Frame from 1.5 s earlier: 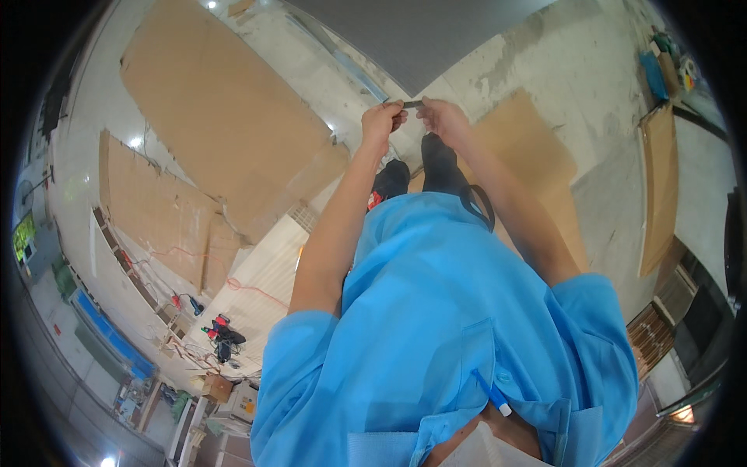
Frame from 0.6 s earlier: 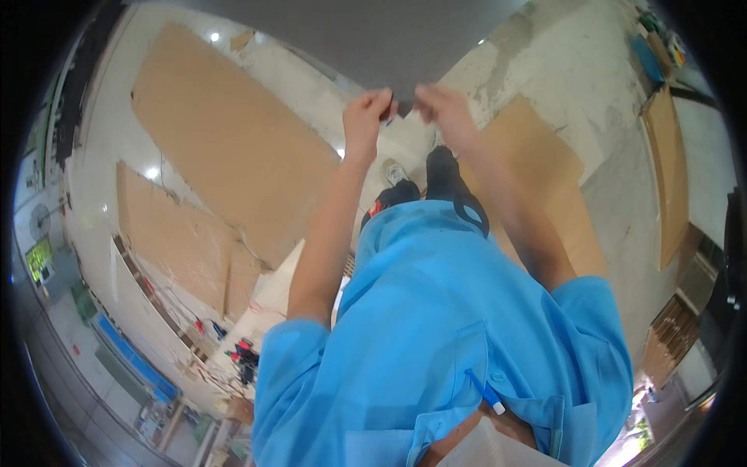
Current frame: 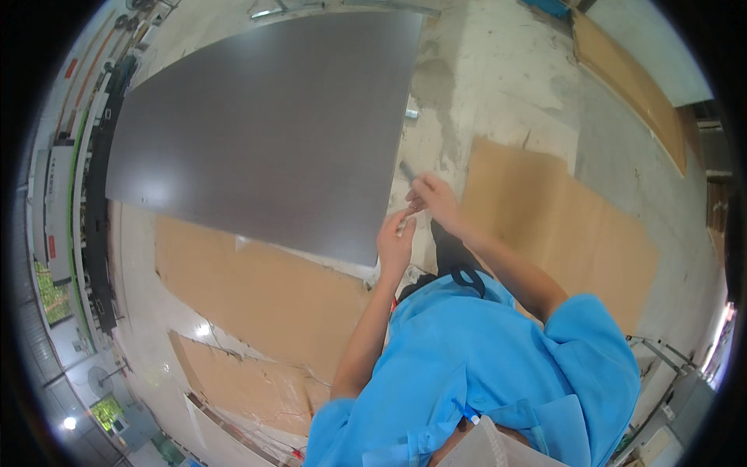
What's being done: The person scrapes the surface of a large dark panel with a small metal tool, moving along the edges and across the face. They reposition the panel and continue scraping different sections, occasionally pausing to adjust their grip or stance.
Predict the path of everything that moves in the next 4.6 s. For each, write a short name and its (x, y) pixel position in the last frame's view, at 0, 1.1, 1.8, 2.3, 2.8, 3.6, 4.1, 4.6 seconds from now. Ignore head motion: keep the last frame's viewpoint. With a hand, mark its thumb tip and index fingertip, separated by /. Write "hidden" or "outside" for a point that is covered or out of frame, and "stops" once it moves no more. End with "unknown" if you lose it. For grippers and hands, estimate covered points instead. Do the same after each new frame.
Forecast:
small flat metal scraper blade: (410, 175) (416, 23) (414, 26) (407, 78) (381, 227) (427, 22) (413, 84) (394, 173)
left hand: (409, 220)/(405, 207) (408, 26)/(407, 20) (400, 30)/(394, 18) (277, 190)/(263, 184) (283, 209)/(269, 201) (280, 224)/(266, 218) (279, 225)/(264, 219) (282, 210)/(268, 203)
right hand: (415, 181)/(412, 185) (427, 26)/(426, 24) (423, 36)/(415, 27) (418, 90)/(405, 75) (400, 240)/(377, 223) (428, 28)/(429, 25) (424, 35)/(423, 33) (402, 185)/(390, 171)

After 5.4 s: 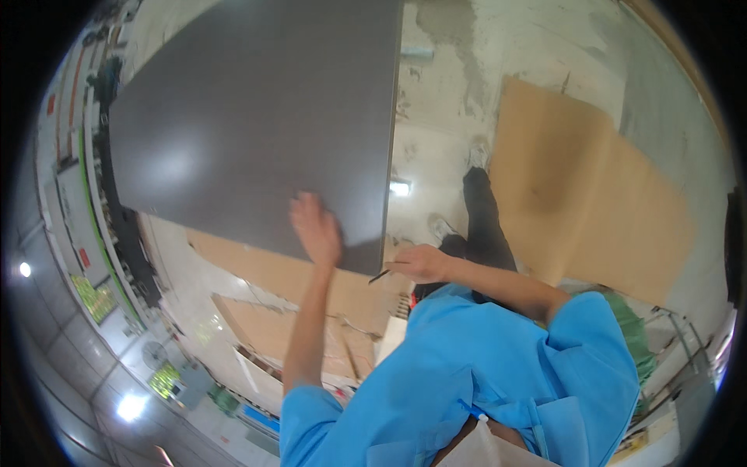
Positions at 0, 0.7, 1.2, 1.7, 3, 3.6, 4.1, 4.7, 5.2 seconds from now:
small flat metal scraper blade: (383, 274) (535, 81) (505, 11) outside outside outside outside outside outside
left hand: (324, 213)/(309, 194) (394, 5)/outside outside outside outside outside outside outside outside
right hand: (401, 259)/(386, 254) (530, 93)/(528, 86) (494, 16)/(495, 20) outside outside outside outside outside outside

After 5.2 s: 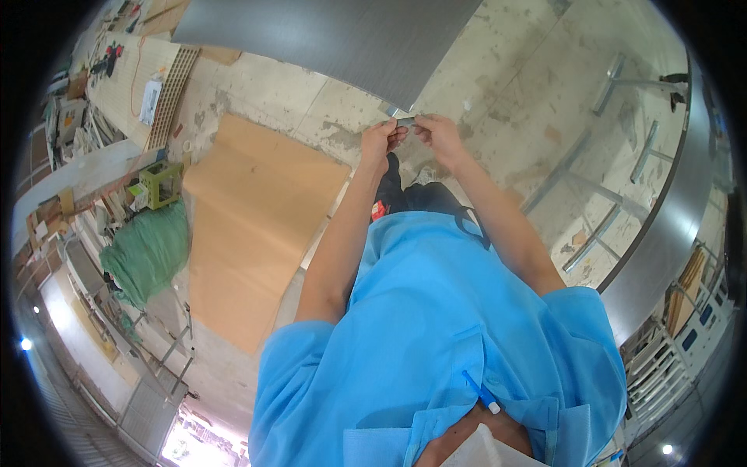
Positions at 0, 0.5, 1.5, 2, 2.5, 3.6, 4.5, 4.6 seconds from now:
small flat metal scraper blade: (405, 123) (404, 116) (581, 95) (593, 105) (630, 27) hidden hidden hidden
left hand: (394, 117)/(400, 122) (389, 108)/(396, 113) (461, 4)/outside outside outside unknown
right hand: (416, 116)/(415, 124) (415, 109)/(413, 115) (583, 103)/(581, 98) (591, 107)/(590, 106) (628, 27)/(624, 27) unknown

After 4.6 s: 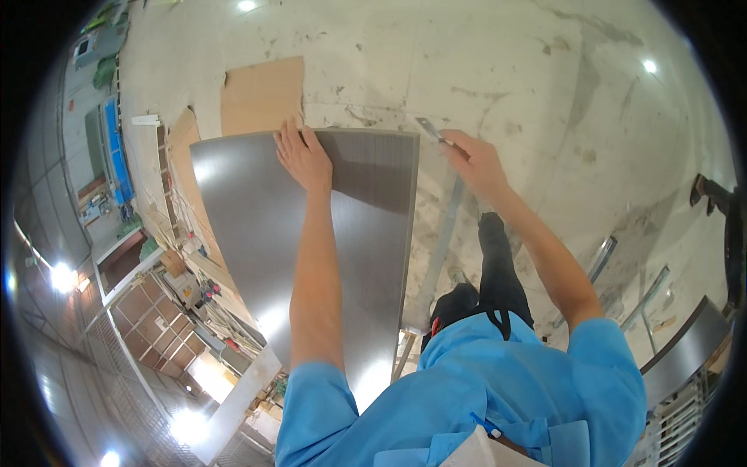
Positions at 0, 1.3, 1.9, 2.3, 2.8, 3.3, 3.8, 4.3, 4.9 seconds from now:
small flat metal scraper blade: (432, 131) (410, 155) (412, 128) (406, 219) (398, 315) (402, 290) (395, 355) (397, 342) (390, 384)
left hand: (312, 126)/(293, 115) (396, 155)/(395, 151) (395, 138)/(395, 134) (391, 222)/(391, 219) (387, 311)/(388, 311) (392, 291)/(391, 290) (388, 355)/(387, 355) (387, 346)/(387, 346) (384, 383)/(384, 384)
right hand: (448, 146)/(446, 141) (437, 149)/(432, 146) (436, 135)/(433, 132) (426, 224)/(421, 219) (416, 314)/(410, 309) (419, 292)/(415, 290) (408, 359)/(404, 356) (412, 344)/(410, 340) (401, 386)/(397, 384)

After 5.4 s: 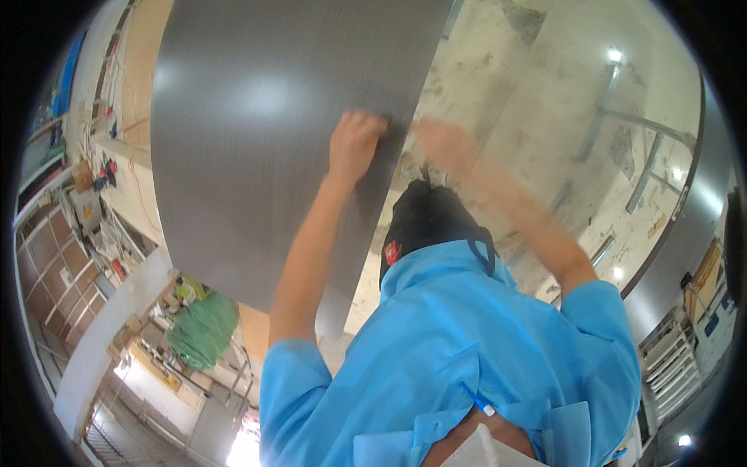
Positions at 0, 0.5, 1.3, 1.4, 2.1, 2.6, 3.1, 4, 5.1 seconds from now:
small flat metal scraper blade: (399, 126) (384, 181) (344, 338) (354, 319) (526, 254) (561, 95) outside hidden hidden
left hand: (378, 130)/(383, 125) (370, 183)/(370, 179) (332, 337)/(330, 335) (327, 333)/(324, 329) (380, 162)/(379, 134) (427, 31)/(425, 5) outside unknown
right hand: (424, 140)/(418, 133) (407, 191)/(403, 186) (362, 334)/(358, 330) (367, 326)/(364, 320) (515, 257)/(517, 251) (557, 101)/(552, 102) outside unknown

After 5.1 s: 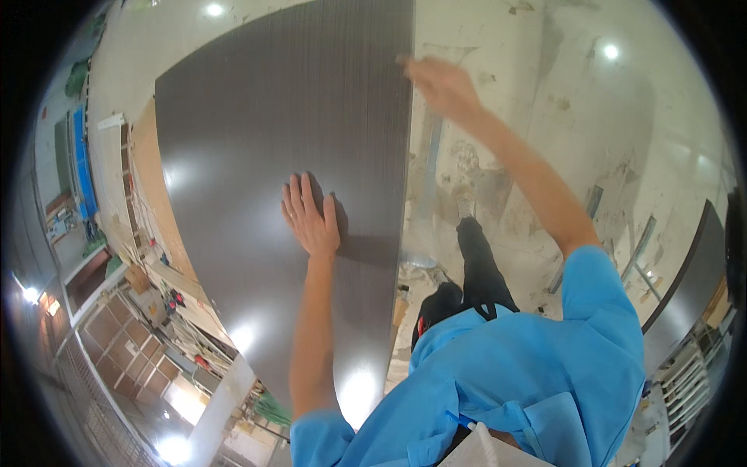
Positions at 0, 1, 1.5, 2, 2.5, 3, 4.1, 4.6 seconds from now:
small flat metal scraper blade: (403, 61) (402, 167) (400, 227) (398, 265) (397, 290) (392, 312) (389, 351) (385, 368)
left hand: (330, 197)/(305, 176) (348, 235)/(327, 215) (340, 349)/(324, 340) (340, 358)/(325, 349) (346, 373)/(331, 365) (345, 377)/(330, 371) (346, 373)/(331, 369) (354, 392)/(345, 387)
right hand: (410, 94)/(400, 77) (412, 189)/(401, 174) (405, 243)/(395, 230) (406, 279)/(394, 270) (403, 302)/(392, 295) (399, 319)/(391, 314) (393, 355)/(388, 353) (393, 371)/(387, 367)

